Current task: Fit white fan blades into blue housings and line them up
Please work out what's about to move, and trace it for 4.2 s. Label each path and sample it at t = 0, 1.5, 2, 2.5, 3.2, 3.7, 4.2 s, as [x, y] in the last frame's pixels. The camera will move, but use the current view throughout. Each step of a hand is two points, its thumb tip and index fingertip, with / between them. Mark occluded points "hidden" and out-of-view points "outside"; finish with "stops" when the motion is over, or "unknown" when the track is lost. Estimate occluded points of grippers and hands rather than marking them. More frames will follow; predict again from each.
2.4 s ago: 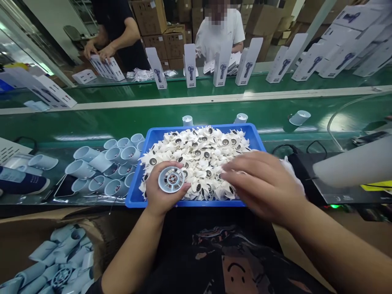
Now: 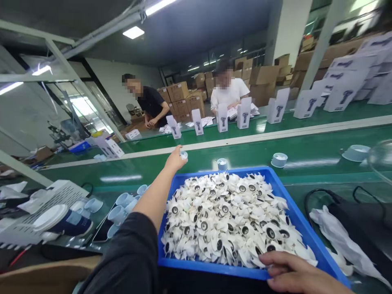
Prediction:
white glue dispenser bottle: [378, 264] [378, 264] [364, 217] [359, 218] outside outside hidden
light blue fan housing: [183, 155] [192, 168] stops
light blue fan housing: hidden [154, 226] [213, 245] [274, 290] [257, 263] [195, 226] [192, 225]
left hand: [189, 162]/[185, 150] [153, 215]/[162, 211] [207, 270]/[207, 222] outside/[281, 280] [263, 280]/[261, 245] [206, 228]/[199, 215] [203, 237]/[189, 215]

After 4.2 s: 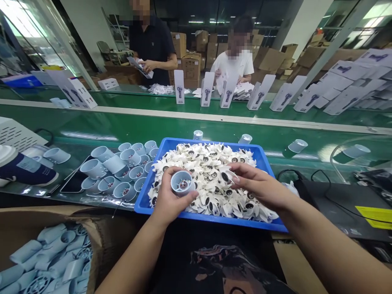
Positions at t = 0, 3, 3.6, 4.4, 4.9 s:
white glue dispenser bottle: hidden [368, 185] [357, 173] [369, 183] hidden
light blue fan housing: [183, 183] [186, 133] stops
light blue fan housing: hidden [182, 191] [278, 237] [190, 188] [190, 190]
left hand: [197, 191]/[184, 172] [179, 206]/[182, 172] [276, 248]/[258, 227] [201, 193]/[194, 179] [200, 194]/[194, 180]
right hand: [225, 175]/[222, 171] outside/[381, 137] unknown

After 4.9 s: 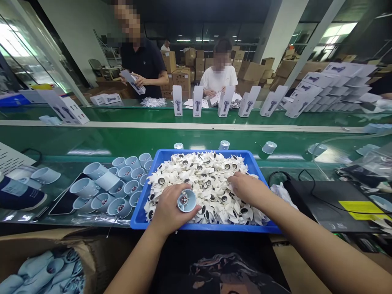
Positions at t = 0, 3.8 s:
light blue fan housing: [186, 200] [162, 151]
left hand: [196, 204]/[190, 190] [201, 233]/[201, 195]
right hand: [231, 187]/[231, 185] outside/[345, 137]

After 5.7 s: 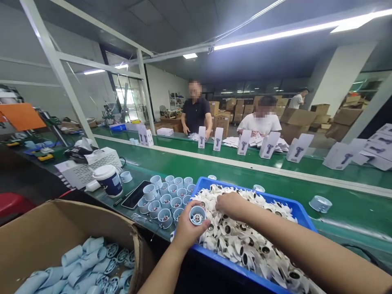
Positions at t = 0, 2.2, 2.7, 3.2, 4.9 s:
light blue fan housing: [197, 216] [185, 169] stops
light blue fan housing: [149, 192] hidden [153, 190] [272, 249] [215, 216]
left hand: [207, 219]/[199, 205] [171, 169]/[169, 160] [154, 192]/[147, 186] [280, 280]/[265, 224] [223, 226]/[214, 208]

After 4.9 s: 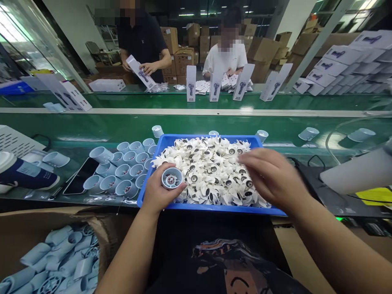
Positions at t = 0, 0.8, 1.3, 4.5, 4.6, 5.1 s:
white glue dispenser bottle: [361, 170] [361, 170] [361, 170] [342, 138] [341, 146] [347, 141]
light blue fan housing: [171, 179] [157, 185] [194, 206] [171, 137] stops
light blue fan housing: [100, 155] [100, 155] [100, 155] [232, 203] [247, 211] [247, 210]
white fan blade: hidden [217, 162] [208, 200] hidden hidden hidden
left hand: [185, 182]/[175, 167] [174, 185]/[160, 171] [203, 214]/[202, 192] [255, 225]/[246, 187] [279, 225]/[259, 207] [268, 227]/[255, 187]
right hand: [228, 163]/[225, 157] [211, 166]/[212, 164] [213, 210]/[207, 197] unknown

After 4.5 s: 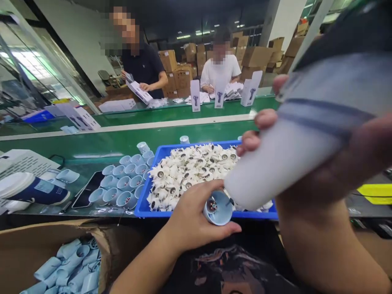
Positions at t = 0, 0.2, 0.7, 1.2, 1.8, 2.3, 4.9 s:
white glue dispenser bottle: [300, 139] [302, 147] [307, 141] [338, 174] [338, 174] [338, 174] hidden
light blue fan housing: [218, 207] [232, 216] [236, 215] [168, 187] [164, 187] [178, 216] [149, 148]
left hand: [237, 228]/[227, 191] [256, 227]/[238, 210] [252, 230]/[239, 191] [182, 188]/[172, 175] [178, 190]/[165, 174] [188, 228]/[184, 194] [115, 170]/[112, 171]

